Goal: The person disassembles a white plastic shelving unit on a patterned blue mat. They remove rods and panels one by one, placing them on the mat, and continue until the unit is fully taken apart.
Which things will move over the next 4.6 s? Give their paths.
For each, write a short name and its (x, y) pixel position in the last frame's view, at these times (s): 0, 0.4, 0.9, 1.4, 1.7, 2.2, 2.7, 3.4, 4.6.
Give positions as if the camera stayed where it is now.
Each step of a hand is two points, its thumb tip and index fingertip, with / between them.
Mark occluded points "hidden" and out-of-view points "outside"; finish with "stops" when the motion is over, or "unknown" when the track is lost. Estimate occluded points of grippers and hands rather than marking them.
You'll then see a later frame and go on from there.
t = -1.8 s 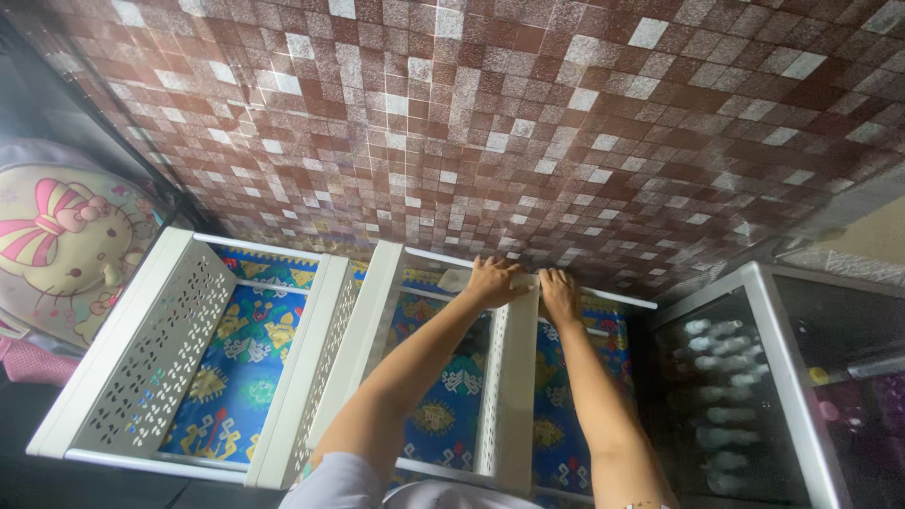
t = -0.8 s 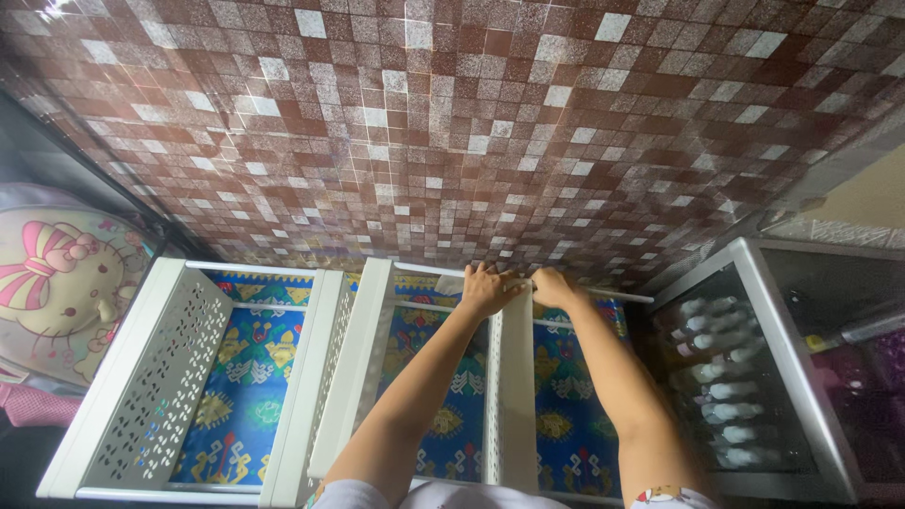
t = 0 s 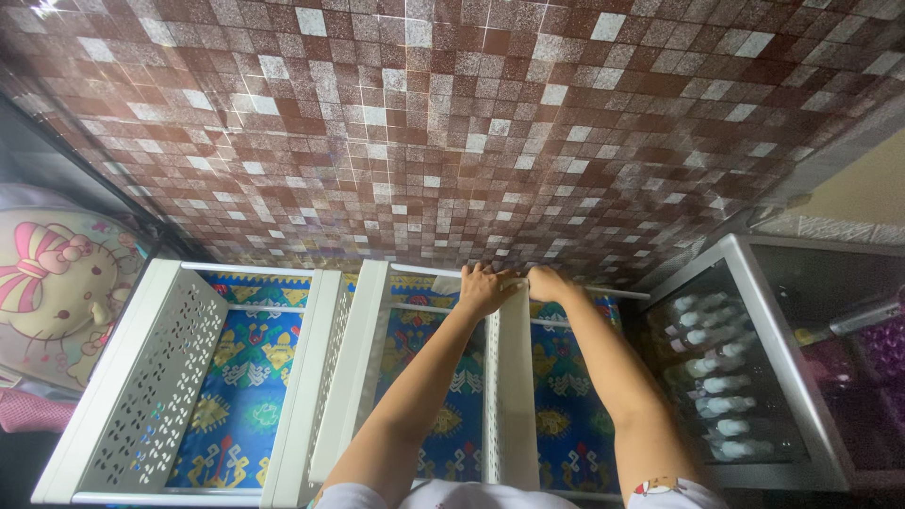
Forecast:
white perforated plastic tray: (509, 389) (510, 391) (510, 387) (509, 386) (527, 385) (538, 382) (552, 390) (555, 452) (560, 445)
white perforated plastic tray: (353, 368) (354, 369) (351, 370) (350, 367) (358, 349) (351, 340) (354, 369) (351, 408) (356, 404)
white plastic rod: (591, 290) (592, 289) (604, 341) (580, 371) (580, 371) (599, 401) (616, 427) (577, 318) (555, 318)
white plastic rod: (557, 324) (557, 324) (557, 324) (557, 324) (628, 280) (697, 345) outside (758, 451) (733, 403)
white plastic rod: (583, 495) (583, 495) (583, 495) (583, 495) (587, 444) (603, 428) (622, 423) (636, 455) (616, 429)
white plastic rod: (444, 271) (443, 271) (440, 274) (436, 269) (457, 258) (443, 309) (441, 387) (416, 492) (406, 499)
white plastic rod: (423, 308) (422, 307) (422, 308) (417, 301) (429, 283) (454, 244) (463, 268) (461, 324) (450, 322)
white plastic rod: hidden hidden hidden (437, 477) (426, 487) (446, 493) (430, 492) hidden hidden
white plastic rod: hidden hidden hidden hidden (454, 425) (417, 397) (434, 399) (464, 402) (478, 403)
left hand: (522, 287)/(515, 269) (520, 287)/(513, 271) (519, 286)/(509, 270) (520, 283)/(501, 263) (560, 290)/(539, 259) (570, 350)/(551, 312) (563, 440)/(555, 401) outside outside
right hand: (528, 286)/(528, 282) (532, 282)/(524, 270) (535, 337)/(525, 331) (522, 304)/(522, 284) (550, 281)/(546, 262) (566, 265)/(567, 251) (529, 382)/(531, 356) (551, 298)/(566, 283) (537, 408)/(524, 401)

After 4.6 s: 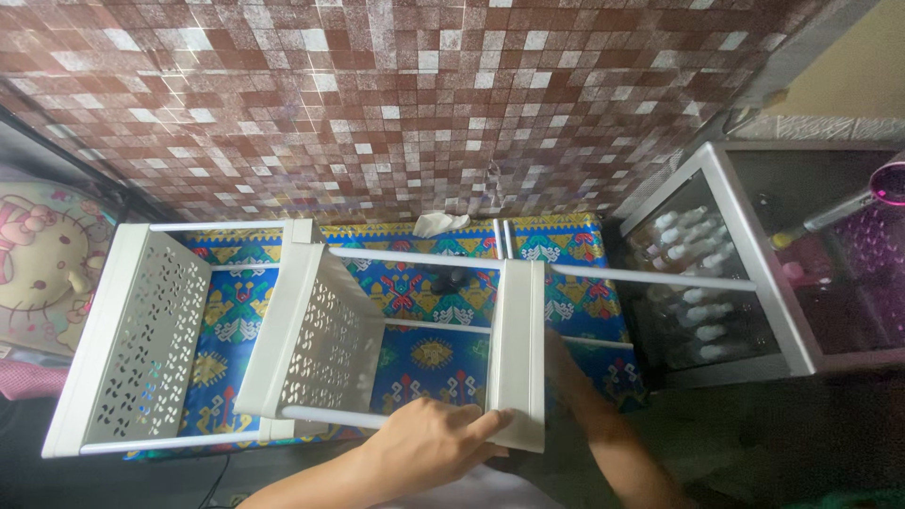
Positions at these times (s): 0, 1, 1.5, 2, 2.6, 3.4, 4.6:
white perforated plastic tray: (518, 353) (514, 349) (512, 346) (508, 339) (498, 311) (487, 318) (489, 321)
white perforated plastic tray: (314, 336) (309, 336) (306, 335) (302, 338) (296, 332) (281, 328) (284, 339)
white plastic rod: (651, 277) (648, 270) (644, 264) (636, 253) (607, 221) (611, 240) (601, 236)
white plastic rod: (591, 342) (591, 335) (592, 336) (556, 302) hidden hidden hidden
white plastic rod: (385, 421) (378, 419) (380, 416) (383, 414) (390, 395) (379, 396) (390, 401)
white plastic rod: (416, 257) (408, 253) (406, 252) (401, 249) (394, 236) (386, 242) (386, 246)
white plastic rod: (438, 325) (435, 325) (433, 324) (427, 319) (404, 305) (385, 319) (386, 325)
left hand: (501, 459)/(507, 413) (497, 454)/(506, 410) (492, 447)/(502, 405) (498, 440)/(505, 398) (505, 402)/(508, 367) (495, 408)/(495, 373) (503, 409)/(498, 374)
right hand: (516, 333)/(505, 328) (511, 341)/(507, 324) (509, 339)/(506, 321) (535, 251)/(536, 236) (553, 236)/(561, 234) (526, 245)/(518, 230) (523, 243)/(512, 225)

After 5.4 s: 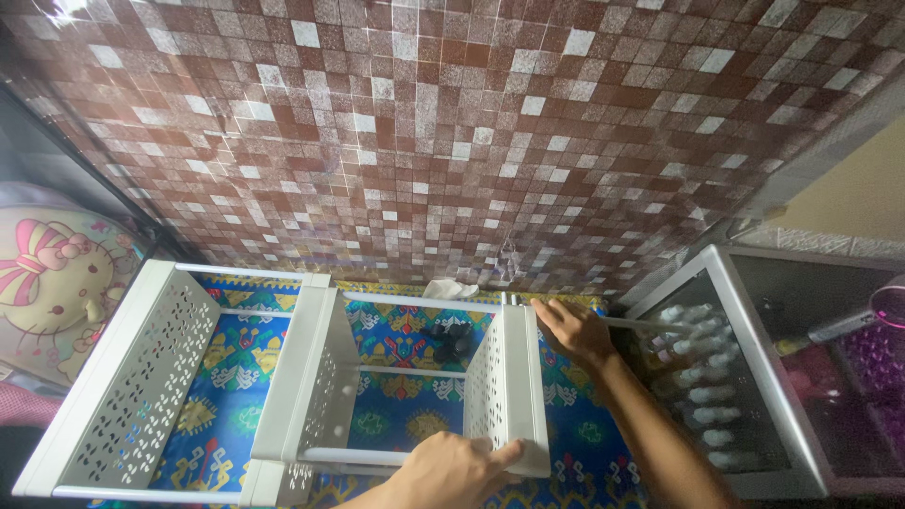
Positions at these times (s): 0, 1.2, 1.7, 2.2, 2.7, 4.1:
white perforated plastic tray: (506, 389) (507, 380) (504, 384) (527, 457) (540, 469) (509, 360)
white perforated plastic tray: (311, 379) (308, 384) (289, 396) (293, 432) (322, 425) (349, 367)
white plastic rod: (615, 321) hidden hidden (524, 358) (524, 358) hidden
white plastic rod: (399, 458) (407, 453) (402, 462) outside outside (441, 406)
white plastic rod: (421, 301) (423, 302) (419, 309) (443, 353) (461, 360) (435, 260)
white plastic rod: (412, 370) (410, 375) (403, 385) (426, 428) (443, 426) (423, 324)
left hand: (508, 484)/(516, 447) (448, 471)/(440, 456) (485, 479)/(490, 450) outside outside (392, 409)/(403, 394)
right hand: (548, 314)/(540, 302) (501, 463)/(501, 443) (513, 472)/(515, 463) outside outside (511, 414)/(517, 402)

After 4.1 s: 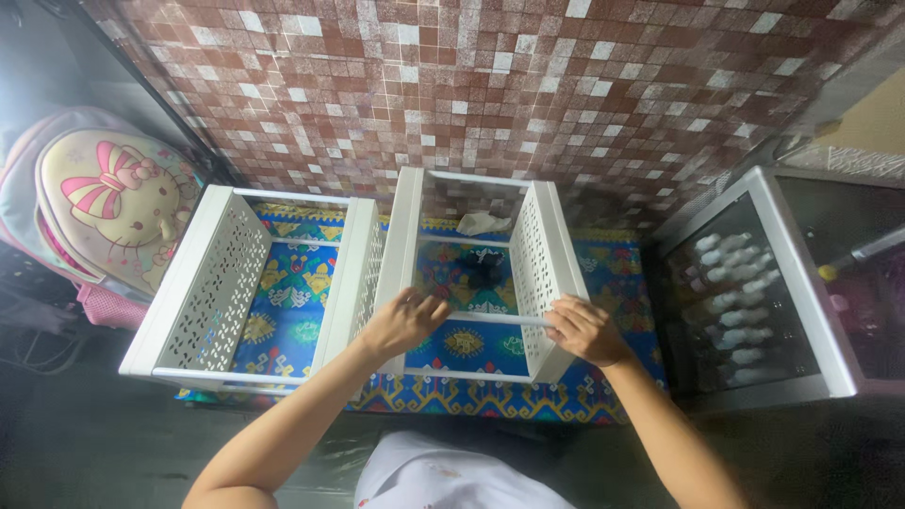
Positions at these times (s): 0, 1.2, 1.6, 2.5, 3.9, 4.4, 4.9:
white perforated plastic tray: (547, 276) (533, 280) (535, 281) (576, 292) (569, 311) (568, 311) (624, 326)
white perforated plastic tray: (400, 269) (396, 274) (400, 270) (394, 262) (378, 290) (378, 318) (365, 313)
white plastic rod: (481, 317) (455, 368) (456, 364) (492, 288) (481, 373) (481, 362) (455, 352)
white plastic rod: (478, 178) (467, 190) (469, 189) (493, 190) (473, 234) (479, 225) (472, 218)
white plastic rod: (467, 375) hidden hidden (466, 393) (463, 391) (469, 386) (457, 378)
white plastic rod: (464, 242) (463, 233) (467, 232) (469, 308) hidden (472, 301) (460, 294)
left hand: (434, 318)/(444, 305) (533, 380)/(519, 367) (518, 372)/(509, 344) (410, 349)/(358, 323) (520, 327)/(527, 275) (558, 233)/(561, 224) (546, 235)/(548, 214)
right hand: (546, 328)/(552, 317) (531, 327)/(559, 313) (529, 323)/(564, 295) (553, 359)/(574, 349) (630, 339)/(644, 303) (562, 250)/(579, 213) (644, 263)/(656, 225)

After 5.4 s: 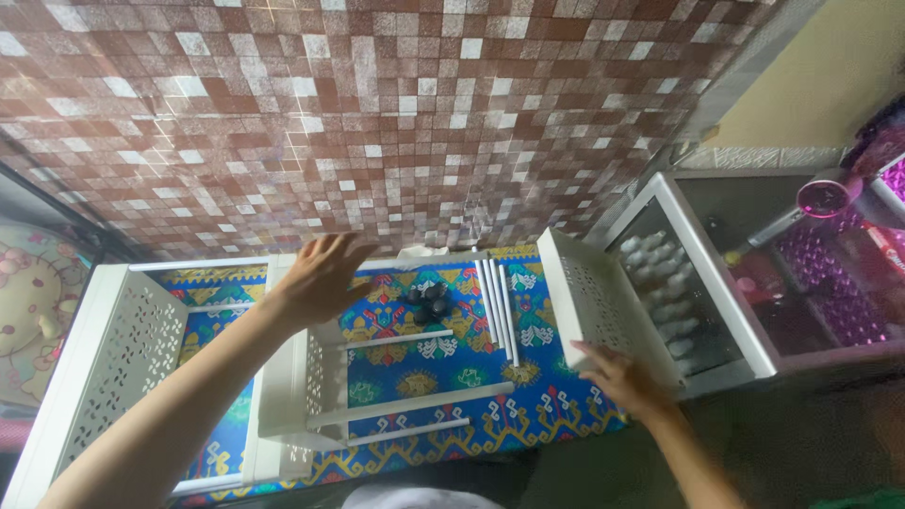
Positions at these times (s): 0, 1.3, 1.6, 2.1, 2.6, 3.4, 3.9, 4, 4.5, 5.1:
white perforated plastic tray: (601, 311) (569, 297) stops
white perforated plastic tray: (304, 361) (320, 344) (324, 339) (322, 342) (320, 348) (322, 354) (321, 354) (322, 352) (318, 353) (313, 358)
white plastic rod: (413, 403) (457, 383) (464, 389) (456, 360) (514, 299) (494, 309) (473, 319) stops
white plastic rod: (396, 263) (396, 263) (396, 263) (388, 247) (407, 255) (408, 254) (416, 250) (416, 249) (418, 250) (449, 267)
left hand: (378, 288)/(373, 244) (343, 351)/(326, 310) (346, 356)/(331, 312) (353, 353)/(329, 310) (345, 357)/(326, 316) (346, 360)/(322, 314) (342, 355)/(318, 311) (342, 356)/(319, 312) (341, 358)/(317, 313) (331, 361)/(309, 317)
right hand: (580, 376)/(573, 341) (351, 423)/(363, 403) (356, 427)/(375, 415) (365, 417)/(373, 411) (513, 290)/(515, 287) (465, 236)/(466, 222) (339, 272)/(337, 262) (338, 272)/(336, 261) (336, 273)/(340, 264) (366, 261)/(374, 263)

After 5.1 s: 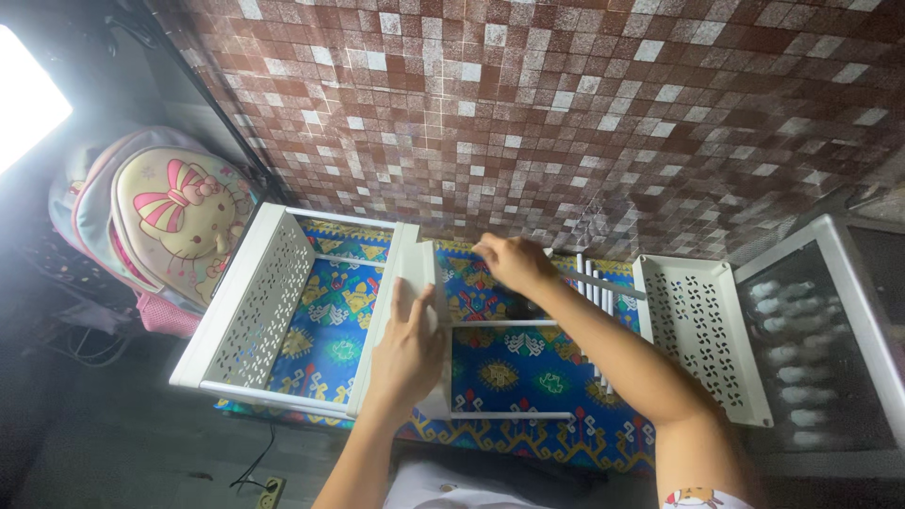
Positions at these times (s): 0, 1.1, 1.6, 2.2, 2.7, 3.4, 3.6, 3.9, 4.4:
white perforated plastic tray: (426, 325) (430, 337) (428, 359) (450, 342) (461, 305) stops
white plastic rod: (566, 273) (608, 328) stops
white plastic rod: (511, 414) (509, 416) (524, 448) (529, 463) (541, 390) (544, 386) (544, 390) (542, 383) (543, 393)
white plastic rod: (502, 324) (508, 325) (515, 347) (515, 407) (515, 408) (548, 406) (550, 405) (516, 403) (552, 405)
left hand: (446, 333)/(434, 288) (445, 356)/(425, 298) (434, 392)/(429, 338) (473, 320)/(437, 265) (484, 305)/(454, 262) (472, 323)/(440, 287) stops
right hand: (481, 248)/(486, 252) (535, 415)/(535, 410) (520, 455)/(513, 444) (521, 467)/(524, 457) (527, 396)/(525, 386) (481, 390)/(482, 381) (474, 388)/(479, 386) (472, 381)/(482, 398) (472, 391)/(475, 386)

